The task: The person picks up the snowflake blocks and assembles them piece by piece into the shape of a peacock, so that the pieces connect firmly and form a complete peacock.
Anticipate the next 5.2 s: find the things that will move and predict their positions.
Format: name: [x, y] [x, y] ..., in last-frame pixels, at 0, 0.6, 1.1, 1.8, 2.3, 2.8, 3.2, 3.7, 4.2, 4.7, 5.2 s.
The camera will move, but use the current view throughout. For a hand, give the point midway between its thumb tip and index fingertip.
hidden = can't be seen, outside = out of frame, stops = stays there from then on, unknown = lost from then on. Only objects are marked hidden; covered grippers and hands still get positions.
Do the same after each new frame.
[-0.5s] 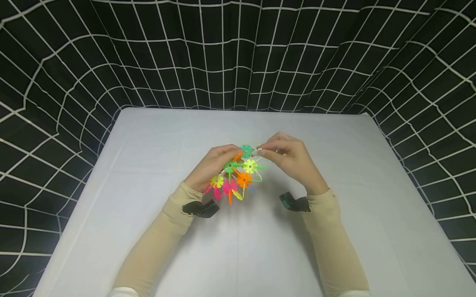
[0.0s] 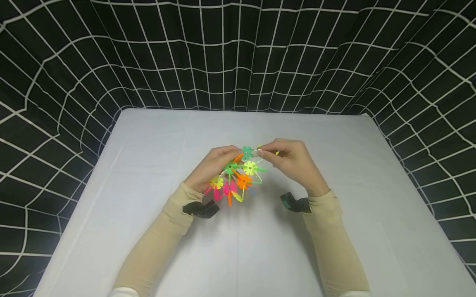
multicolored snowflake block assembly: [237, 176] [234, 180] [233, 180] [238, 173] [233, 164] [234, 164] [233, 163] [233, 164] [234, 167] [244, 179] [242, 182]
white snowflake disc: [257, 152] [257, 162] [257, 162] [256, 147] [246, 135] [246, 135] [245, 134] [246, 134] [250, 139] [264, 156] [264, 160]
teal snowflake disc: hidden hidden hidden [289, 168] [286, 165] [279, 163] [279, 162] [278, 164] [274, 166] [264, 149] [262, 151]
left hand: [248, 156] [249, 161] [249, 162] [248, 153] [238, 142] [238, 142] [237, 141] [238, 142] [242, 146] [255, 159] [255, 162]
right hand: [263, 154] [263, 165] [265, 167] [272, 148] [288, 166] [282, 164] [285, 163] [283, 165] [280, 161] [270, 149] [268, 151]

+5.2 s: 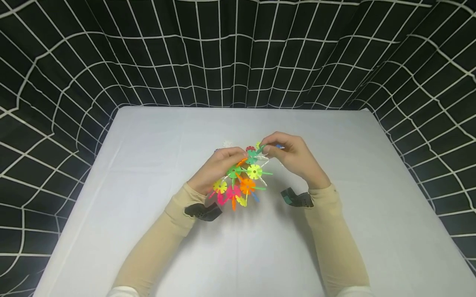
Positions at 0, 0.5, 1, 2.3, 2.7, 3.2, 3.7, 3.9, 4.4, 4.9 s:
multicolored snowflake block assembly: [241, 180] [242, 181] [240, 179] [233, 151] [235, 152] [238, 152] [243, 153] [246, 151] [284, 143] [338, 166]
white snowflake disc: [263, 158] [265, 160] [262, 157] [230, 124] [230, 125] [230, 124] [236, 126] [240, 123] [278, 115] hidden
teal snowflake disc: [261, 148] [260, 155] [255, 152] [222, 121] [221, 123] [222, 124] [229, 124] [232, 121] [272, 113] [323, 141]
left hand: [253, 160] [254, 162] [253, 157] [226, 132] [227, 132] [229, 136] [234, 138] [233, 136] [230, 138] [237, 143]
right hand: [267, 149] [267, 153] [261, 150] [248, 134] [251, 134] [251, 136] [255, 135] [259, 134] [297, 127] [347, 148]

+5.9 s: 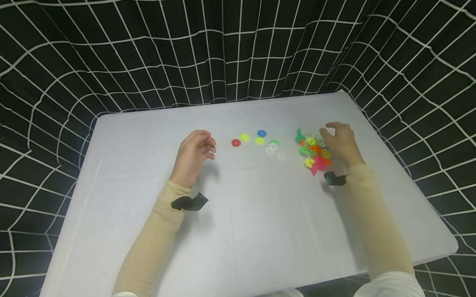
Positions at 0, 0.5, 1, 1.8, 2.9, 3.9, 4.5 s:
dark blue snowflake disc: hidden [204, 149] [204, 149] [203, 156] [217, 176] [217, 177] [213, 176]
red snowflake disc: [236, 143] [236, 143] [234, 143] [226, 141] [226, 174] [225, 174] [219, 169]
white snowflake disc: [281, 156] [281, 156] [281, 156] [281, 156] [281, 156] hidden [261, 169]
left hand: [212, 136] [202, 139] [206, 147] [209, 159] [222, 180] stops
right hand: [326, 128] [268, 133] [238, 142] [233, 146] [232, 176] [273, 157] [270, 169]

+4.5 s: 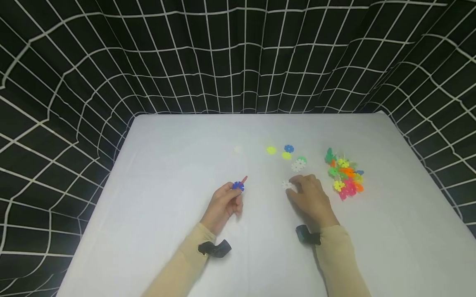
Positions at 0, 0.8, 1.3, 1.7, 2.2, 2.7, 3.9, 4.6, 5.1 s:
red snowflake disc: [245, 180] [250, 184] [246, 180] [246, 181] [246, 183] [249, 185] [252, 185] [235, 175] [231, 177]
white snowflake disc: [287, 185] [255, 191] [251, 198] [252, 196] [252, 196] [252, 197] [247, 198] [237, 189] [233, 188]
white snowflake disc: [296, 167] [296, 167] [296, 167] [296, 167] [296, 167] [296, 167] [294, 170] [282, 173] [246, 187]
left hand: [244, 192] [251, 196] [247, 194] [248, 197] [249, 198] [250, 197] [248, 193] [238, 183] [233, 180]
right hand: [296, 186] [263, 193] [257, 202] [259, 201] [259, 201] [259, 203] [297, 179] [284, 176] [251, 191]

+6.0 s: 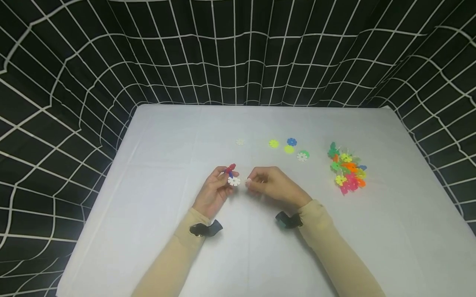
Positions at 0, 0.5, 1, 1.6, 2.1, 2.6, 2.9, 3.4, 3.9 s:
red snowflake disc: [231, 168] [231, 168] [232, 169] [237, 172] [231, 166] [232, 165] [230, 165] [211, 160] [212, 137]
white snowflake disc: [302, 157] [302, 157] [302, 157] [302, 157] [300, 159] [299, 161] [281, 164] [249, 173] [245, 176]
right hand: [252, 187] [249, 186] [249, 187] [254, 187] [280, 159] [303, 161] [284, 166] [254, 179] [250, 182]

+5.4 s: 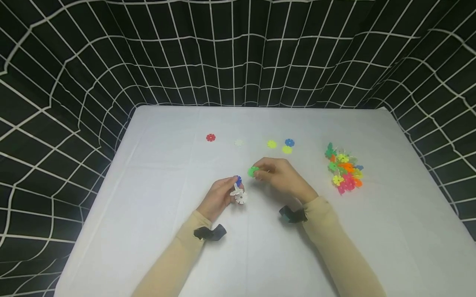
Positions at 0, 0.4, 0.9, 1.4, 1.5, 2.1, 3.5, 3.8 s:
multicolored snowflake block assembly: [344, 168] [344, 168] [344, 168] [344, 168] [344, 168] [346, 168] [333, 158] [333, 158]
teal snowflake disc: [329, 146] [329, 146] [329, 146] [329, 146] [329, 146] [332, 146] [315, 151] [315, 151]
light green snowflake disc: [254, 172] [243, 177] [238, 178] [245, 174] stops
right hand: [260, 172] [248, 181] [245, 181] [268, 161] [278, 155] [357, 155] [339, 162] [340, 165]

